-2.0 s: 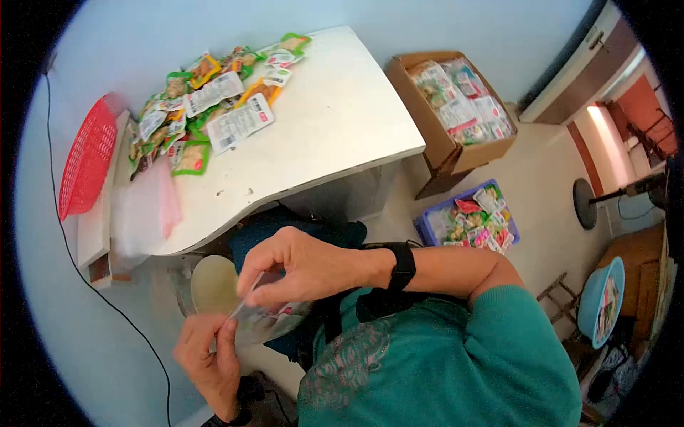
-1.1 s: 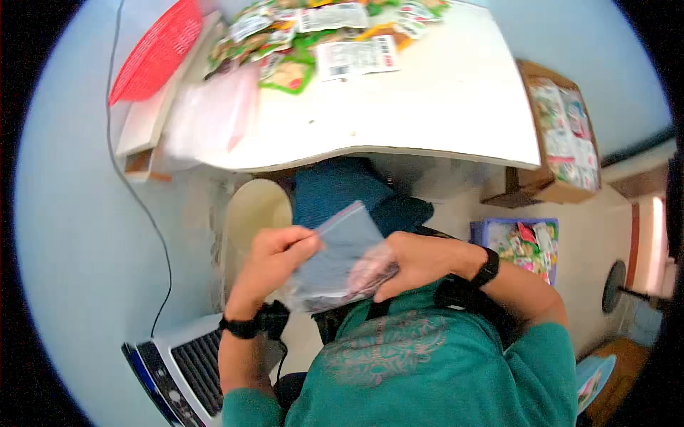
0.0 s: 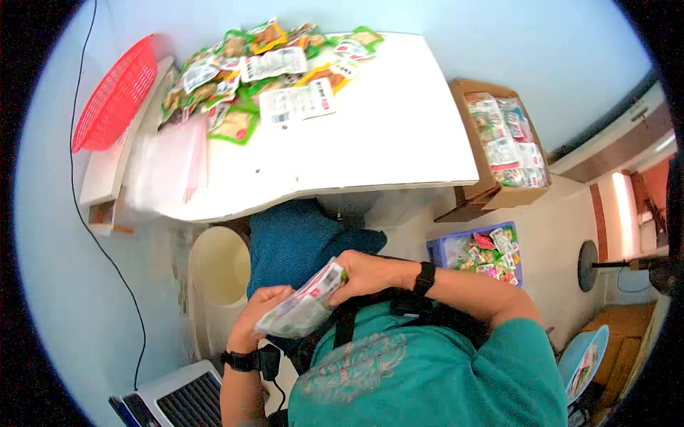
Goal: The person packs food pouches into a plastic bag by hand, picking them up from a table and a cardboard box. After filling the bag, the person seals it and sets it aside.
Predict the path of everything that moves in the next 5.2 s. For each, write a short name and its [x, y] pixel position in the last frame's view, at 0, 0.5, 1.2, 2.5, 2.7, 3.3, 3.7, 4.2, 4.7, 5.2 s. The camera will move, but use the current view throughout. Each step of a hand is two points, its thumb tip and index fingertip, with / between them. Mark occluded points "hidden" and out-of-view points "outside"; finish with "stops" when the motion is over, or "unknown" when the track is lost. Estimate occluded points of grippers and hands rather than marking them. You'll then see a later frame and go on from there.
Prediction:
clear zip bag filled with food pouches: [303, 303] [416, 194] [517, 148] [477, 94] stops
left hand: [288, 289]/[297, 300] [298, 252]/[315, 273] [403, 150]/[392, 155] [397, 147]/[387, 152] [398, 145]/[387, 150] [401, 142]/[385, 151] [315, 134]/[306, 136] [207, 157]/[193, 157] [214, 151]/[200, 155] [197, 156]/[192, 153]
right hand: [333, 306]/[320, 294] [451, 198]/[439, 170] [529, 146]/[522, 140] [478, 100]/[483, 103] [473, 106]/[483, 108] [483, 81]/[485, 79] [410, 16]/[380, 23] [374, 32]/[351, 35] [358, 38]/[342, 44] [350, 44]/[333, 50]

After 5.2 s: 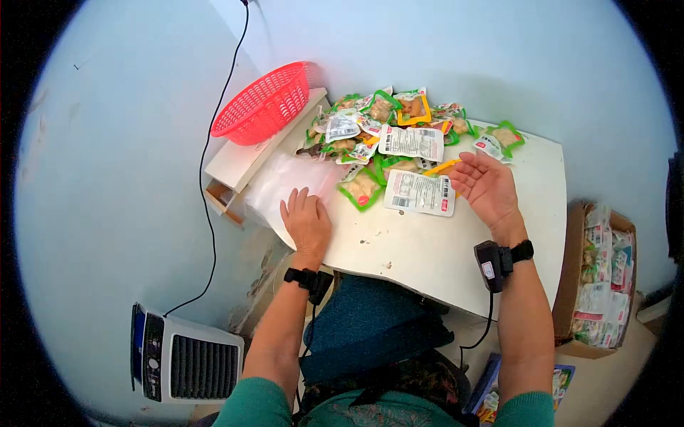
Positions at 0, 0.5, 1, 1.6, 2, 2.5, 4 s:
empty clear zip bag with red seal: [299, 184] [315, 182] [379, 214] [388, 225] [381, 235] [385, 234] [423, 256]
white and pink food pouch: [419, 193] [419, 193] [419, 193] [419, 193] [419, 201] [484, 256] [466, 289]
left hand: [317, 202]/[314, 198] [308, 202]/[306, 201] [383, 243]/[382, 242] [383, 247]/[381, 239] [373, 247]/[370, 242] [377, 246]/[374, 242] [420, 262]/[418, 256]
right hand: [480, 154]/[464, 155] [447, 169]/[434, 174] [412, 222]/[405, 199] [441, 198]/[438, 174] [433, 223]/[429, 201] [500, 257]/[498, 243] [497, 293]/[488, 281]

